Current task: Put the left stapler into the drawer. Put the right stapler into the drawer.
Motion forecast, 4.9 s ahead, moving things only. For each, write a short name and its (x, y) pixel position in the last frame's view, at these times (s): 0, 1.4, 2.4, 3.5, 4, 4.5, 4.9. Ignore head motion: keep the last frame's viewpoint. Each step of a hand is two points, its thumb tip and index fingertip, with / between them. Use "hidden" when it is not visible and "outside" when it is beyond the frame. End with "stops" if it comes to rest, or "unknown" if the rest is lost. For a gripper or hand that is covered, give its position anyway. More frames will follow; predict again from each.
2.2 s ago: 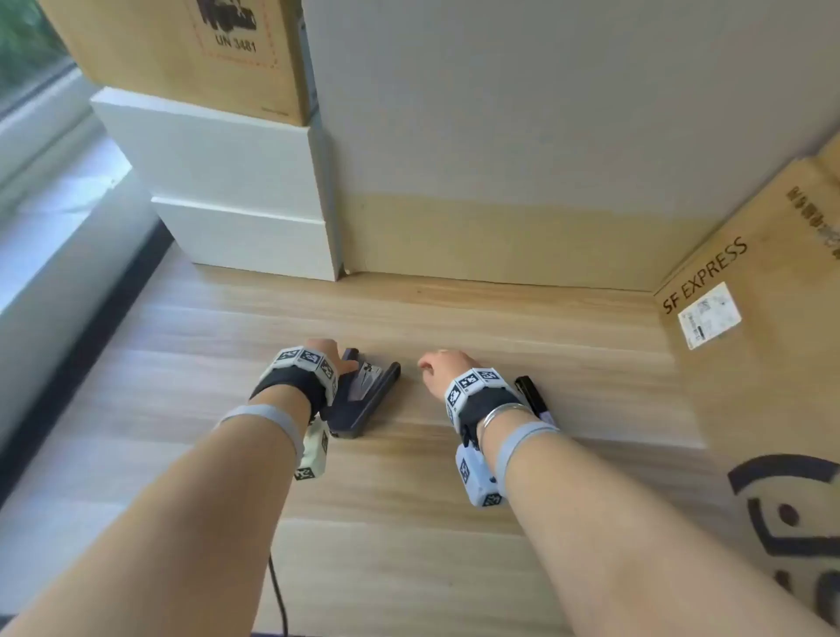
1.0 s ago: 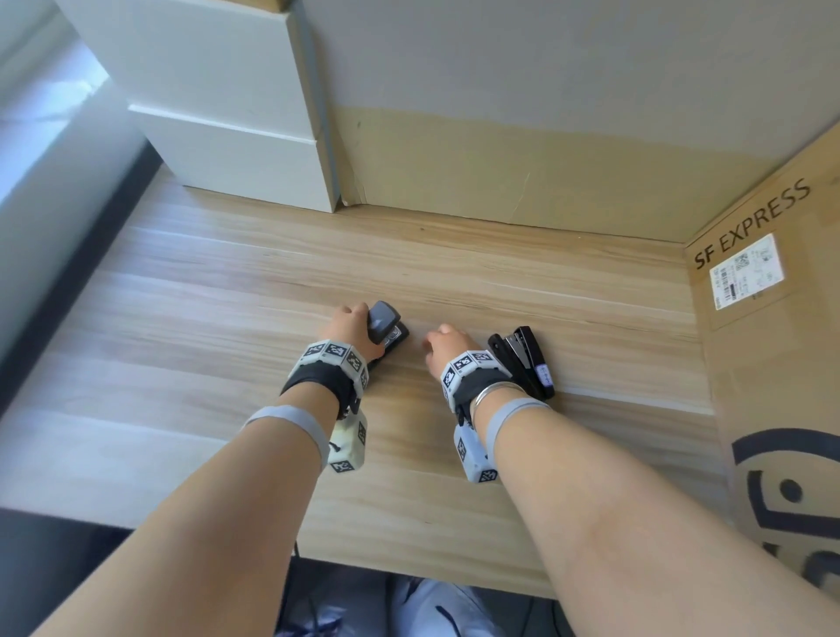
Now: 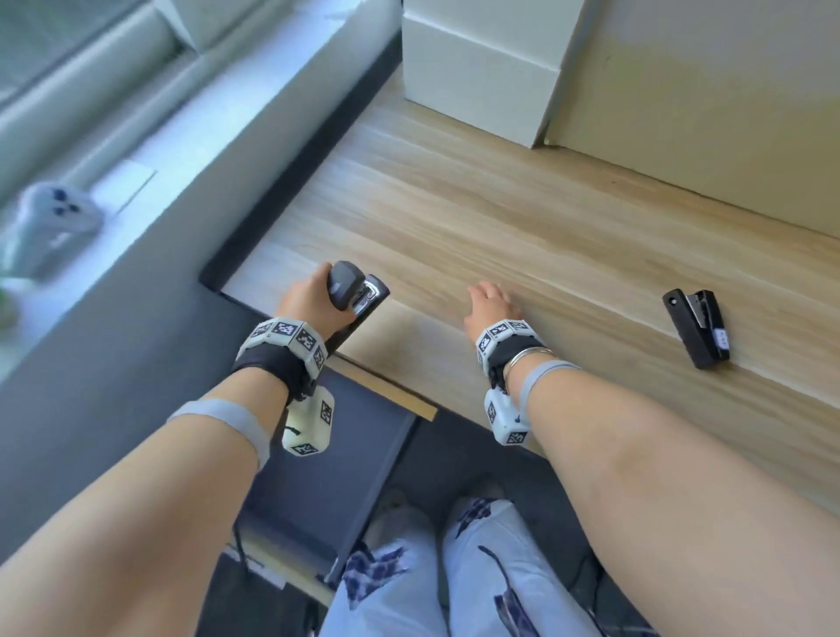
large dark gray stapler: (345, 305) (294, 407) (298, 413) stops
small black stapler: (697, 328) (697, 328) (697, 328) (691, 313) (672, 304) (500, 310) (352, 340)
left hand: (351, 310)/(335, 285) (297, 415)/(283, 397) (290, 355)/(282, 354) (534, 281)/(529, 283) (518, 275)/(515, 282) (404, 291)/(406, 296) (285, 337)/(291, 339)
right hand: (476, 315)/(472, 287) (407, 315)/(407, 277) (408, 317)/(407, 280) (679, 329)/(728, 306) (658, 328)/(692, 304) (481, 335)/(509, 294) (339, 357)/(361, 327)

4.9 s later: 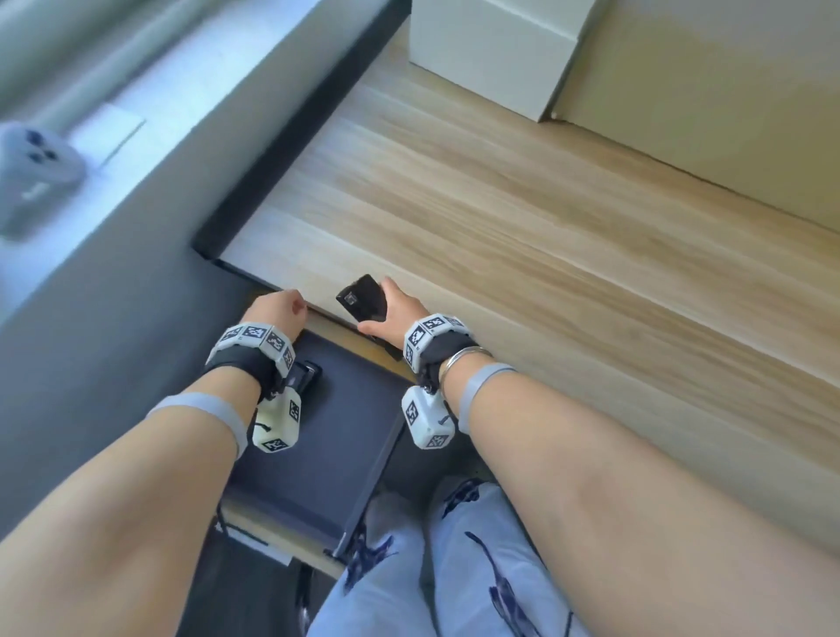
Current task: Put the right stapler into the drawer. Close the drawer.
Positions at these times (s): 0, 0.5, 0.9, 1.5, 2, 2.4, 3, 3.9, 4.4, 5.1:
small black stapler: (370, 310) (340, 390) (352, 403) (353, 411) (348, 416) (348, 416) (348, 416) hidden hidden hidden
gray drawer with wooden front: (322, 440) (322, 440) (322, 440) (322, 440) (322, 440) (322, 440) (309, 437) (341, 381) (330, 351) (326, 349)
left hand: (295, 307)/(300, 309) (267, 378)/(275, 382) (274, 394)/(281, 397) (275, 402)/(282, 405) (257, 415)/(266, 416) (228, 461)/(238, 462) (227, 557)/(237, 527) (315, 378)/(303, 398) (351, 342)/(324, 345) (347, 339)/(338, 353)
right hand: (358, 327)/(377, 297) (334, 397)/(353, 384) (342, 402)/(363, 402) (345, 408)/(367, 410) (361, 380)/(363, 378) (395, 302)/(395, 303) (441, 303)/(437, 263) stops

